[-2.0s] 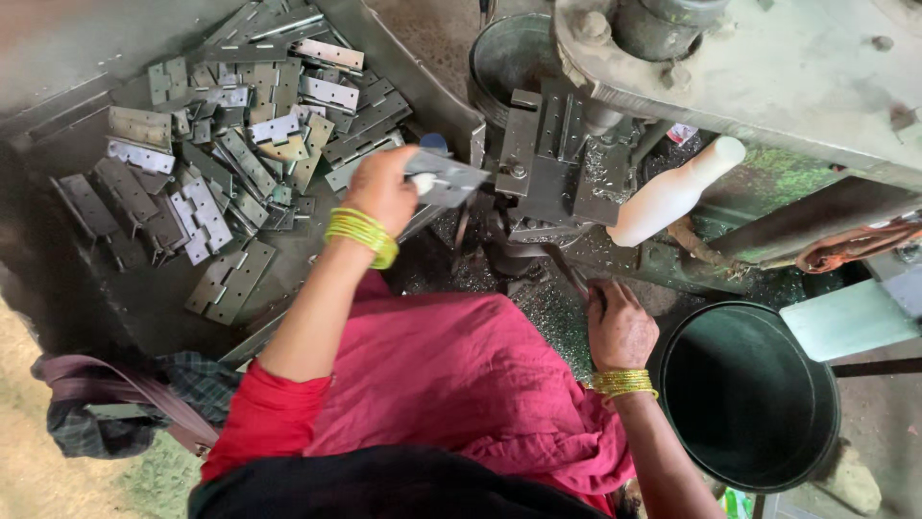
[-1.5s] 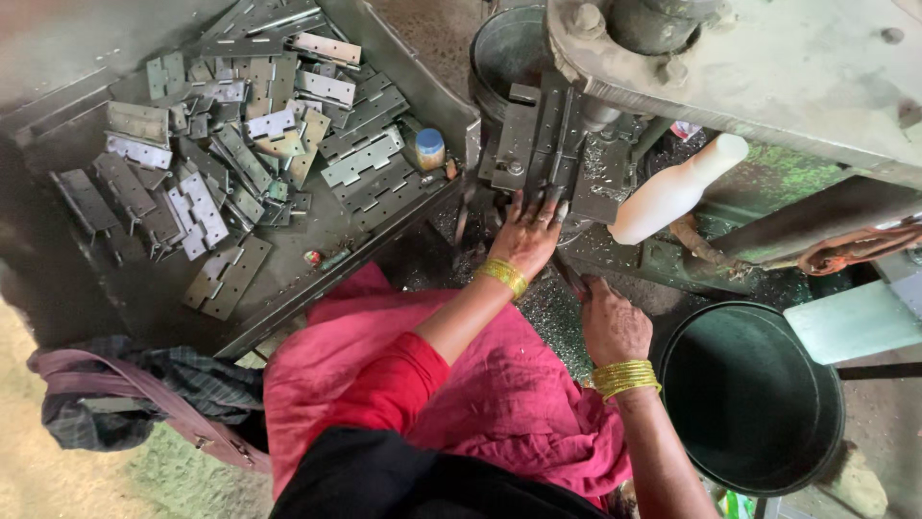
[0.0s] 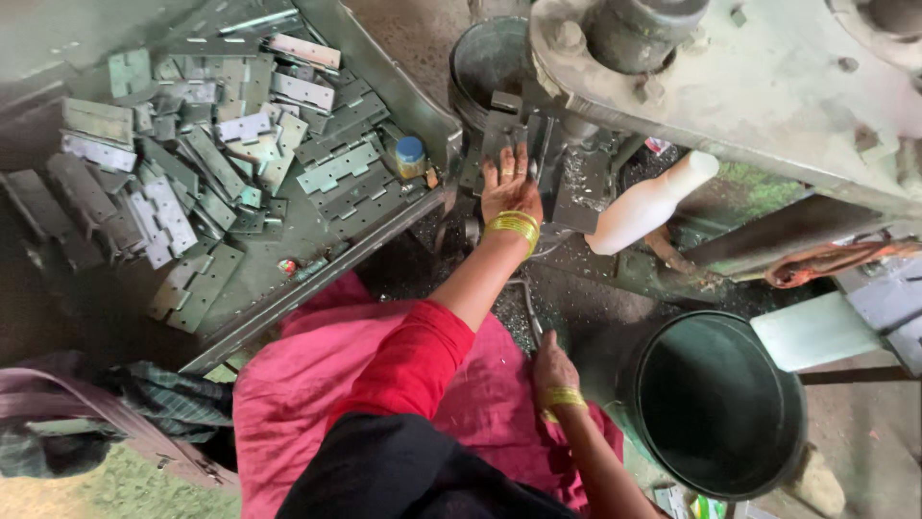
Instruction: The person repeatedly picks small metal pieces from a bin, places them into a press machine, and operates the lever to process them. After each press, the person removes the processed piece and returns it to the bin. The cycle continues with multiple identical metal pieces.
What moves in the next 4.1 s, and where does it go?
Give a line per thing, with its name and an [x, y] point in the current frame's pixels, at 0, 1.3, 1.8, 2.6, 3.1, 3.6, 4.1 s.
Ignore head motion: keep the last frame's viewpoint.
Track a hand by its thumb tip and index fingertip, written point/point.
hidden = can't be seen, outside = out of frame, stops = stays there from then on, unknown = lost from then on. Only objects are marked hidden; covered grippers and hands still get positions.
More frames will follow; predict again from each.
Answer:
steel butt hinge: [536, 151] [543, 153] [529, 174] [532, 167] [533, 160] [532, 150] [550, 143]
bent metal press lever: [530, 310] [563, 286] [547, 287] [536, 307] [535, 313] [524, 314] [534, 315]
left hand: [527, 186]/[525, 167] [558, 209]/[556, 197] [513, 230]/[508, 217] [517, 208]/[508, 196] [523, 197]/[518, 177] [511, 205]/[514, 187] [534, 191]/[532, 173]
right hand: [543, 342]/[547, 337] [568, 293]/[583, 283] [548, 306]/[566, 286] [546, 347]/[557, 340] [543, 352]/[555, 344] [540, 353]/[547, 341] [547, 360]/[555, 338]

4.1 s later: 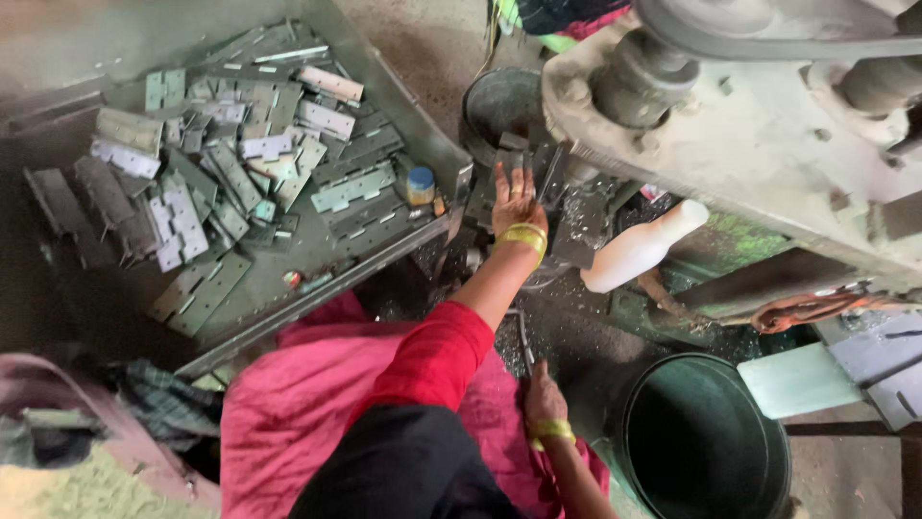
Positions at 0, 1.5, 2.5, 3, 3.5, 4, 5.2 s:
steel butt hinge: [363, 212] hidden [509, 266] [536, 203] [536, 216] [524, 210] [537, 196]
bent metal press lever: [521, 334] [495, 281] [521, 294] [534, 301] [541, 311] [530, 305] [528, 335]
left hand: [525, 213]/[524, 197] [302, 211]/[300, 206] [503, 309]/[512, 288] [531, 273]/[529, 265] [543, 281]/[544, 260] [515, 272]/[513, 258] [518, 242]/[511, 233]
right hand: [532, 379]/[541, 358] [521, 277]/[534, 270] [538, 302]/[550, 297] [559, 299]/[573, 304] [559, 312]/[575, 313] [538, 322]/[552, 318] [535, 375]/[547, 367]

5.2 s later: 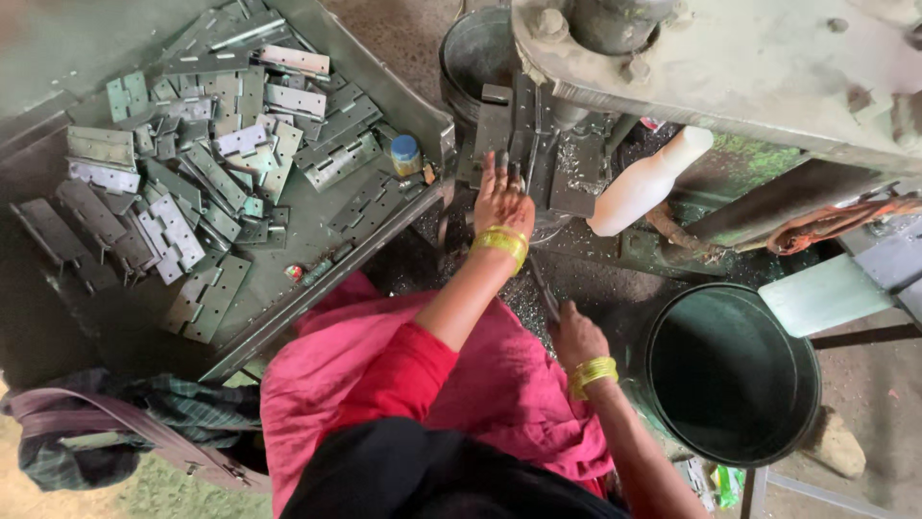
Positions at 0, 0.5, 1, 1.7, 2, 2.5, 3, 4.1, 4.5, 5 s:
steel butt hinge: [532, 140] [532, 134] [526, 119] [528, 148] [533, 133] [532, 133] [533, 134] [554, 121] hidden hidden
steel butt hinge: [366, 206] [366, 206] [366, 206] [366, 206] [366, 206] [366, 206] [366, 206] [366, 206] [355, 208] [363, 182]
bent metal press lever: [543, 288] [546, 284] [530, 296] [539, 271] [549, 277] [543, 276] [543, 275] [549, 299] [539, 271] [551, 260]
left hand: [518, 194]/[511, 184] [525, 175]/[520, 148] [519, 155]/[515, 132] [524, 189]/[522, 167] [552, 181]/[546, 172] [514, 194]/[516, 182] [513, 185]/[511, 173] [530, 154]/[537, 123] [380, 201]/[355, 174] [373, 202]/[341, 204]
right hand: [554, 327]/[566, 319] [553, 324]/[565, 316] [542, 329]/[555, 323] [555, 284]/[562, 271] [550, 286]/[562, 273] [547, 304]/[562, 292] [552, 310]/[567, 301] [544, 320]/[557, 315] [578, 281]/[587, 266] [580, 260]/[597, 251]

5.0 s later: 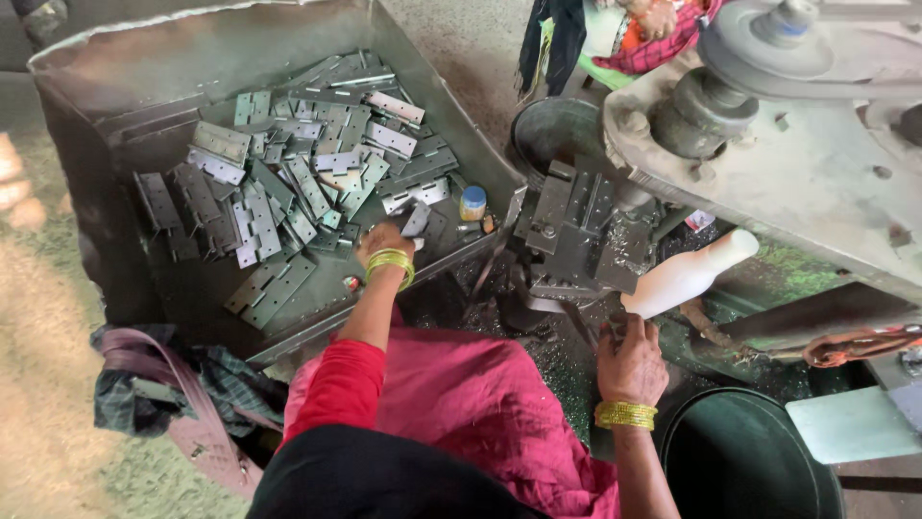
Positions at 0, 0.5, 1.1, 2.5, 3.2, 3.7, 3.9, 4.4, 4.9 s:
steel butt hinge: [421, 223] [556, 227] [584, 206] [581, 212] [582, 186] [588, 238] [589, 202] [587, 195] [588, 207]
bent metal press lever: [579, 320] [576, 317] [568, 318] [561, 351] [550, 356] [569, 341] [573, 346] [572, 324] [557, 352]
left hand: [422, 243]/[392, 240] [535, 236]/[539, 231] [548, 270]/[557, 245] [557, 258]/[562, 227] [560, 227]/[562, 205] [557, 280]/[556, 264] [589, 255]/[591, 235] [557, 257]/[560, 240] [556, 252]/[564, 226]
right hand: [605, 326]/[622, 320] [598, 324]/[610, 316] [581, 337]/[593, 326] [559, 387]/[571, 388] [552, 397]/[558, 388] [594, 346]/[600, 338] [590, 343]/[593, 337] [573, 339]/[589, 326] [558, 381]/[571, 385]

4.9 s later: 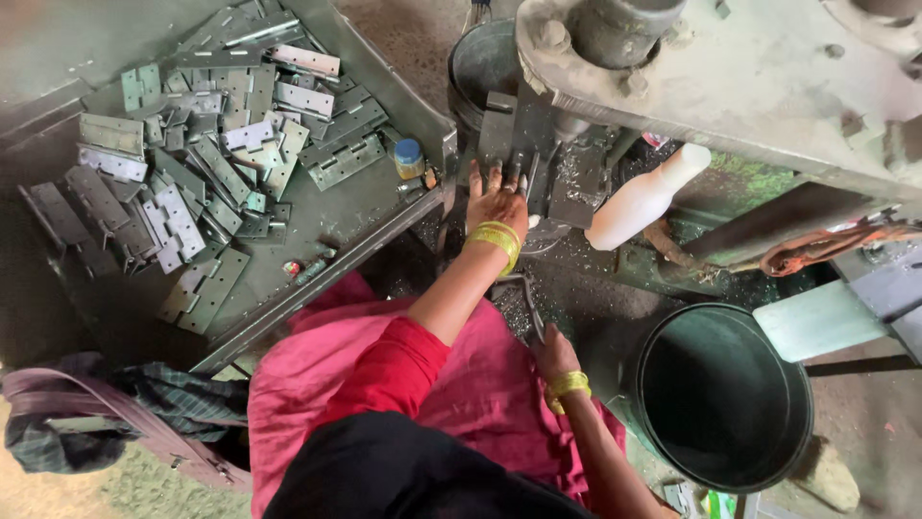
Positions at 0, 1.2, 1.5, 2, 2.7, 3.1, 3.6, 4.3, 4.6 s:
steel butt hinge: [346, 163] [346, 163] [346, 163] [361, 172] [334, 182] [314, 200] [506, 176] [520, 163] [522, 160]
bent metal press lever: [530, 304] [527, 318] [533, 303] [538, 281] [534, 286] [543, 282] [552, 301] [542, 319] [541, 321]
left hand: [513, 203]/[519, 174] [521, 177]/[517, 152] [482, 198]/[475, 178] [336, 183]/[322, 168] [360, 208]/[353, 191] [358, 212]/[364, 209] [541, 268]/[537, 244] [511, 222]/[514, 201] [524, 215]/[521, 190]
right hand: [533, 333]/[547, 335] [529, 344]/[544, 340] [544, 336]/[559, 328] [568, 266]/[580, 262] [570, 274]/[579, 273] [575, 266]/[589, 267] [562, 272]/[574, 265] [549, 346]/[563, 348] [535, 345]/[547, 347]

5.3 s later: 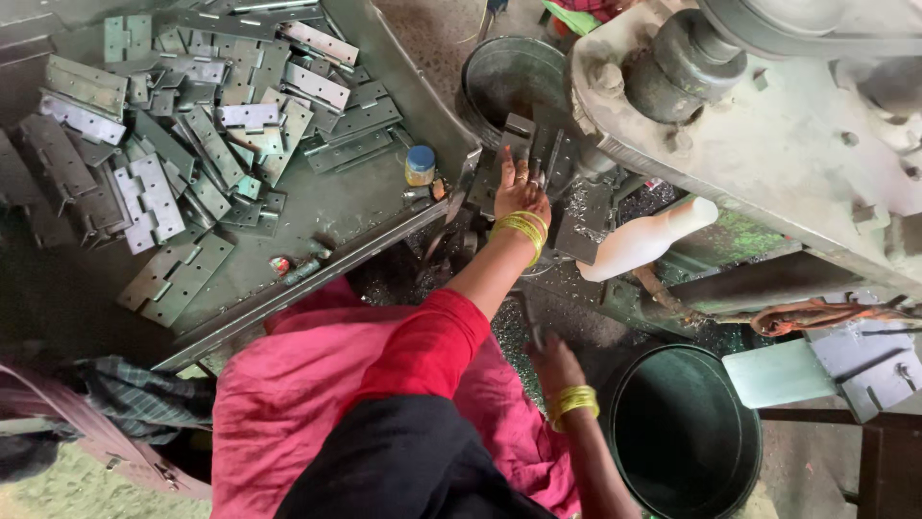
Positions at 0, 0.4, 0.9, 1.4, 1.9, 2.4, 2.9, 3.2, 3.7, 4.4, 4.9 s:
steel butt hinge: [550, 166] [546, 172] [554, 173] [548, 166] [558, 168] [548, 163] [544, 184] [544, 178] [541, 173] [535, 166] hidden
left hand: [518, 197]/[511, 188] [534, 228]/[530, 192] [568, 220]/[564, 205] [528, 233]/[531, 208] [527, 226]/[531, 201] [523, 227]/[527, 199] [515, 226]/[518, 202] [519, 225]/[521, 202] [517, 234]/[511, 216] [522, 199]/[516, 179] [426, 200]/[427, 176]
right hand: [530, 352]/[545, 348] [544, 336]/[563, 326] [560, 320]/[579, 304] [528, 343]/[545, 332] [519, 346]/[532, 340] [511, 342]/[525, 341] [516, 350]/[527, 345] [509, 342]/[523, 339] [506, 351]/[517, 350] [520, 354]/[530, 349] [574, 322]/[602, 313]

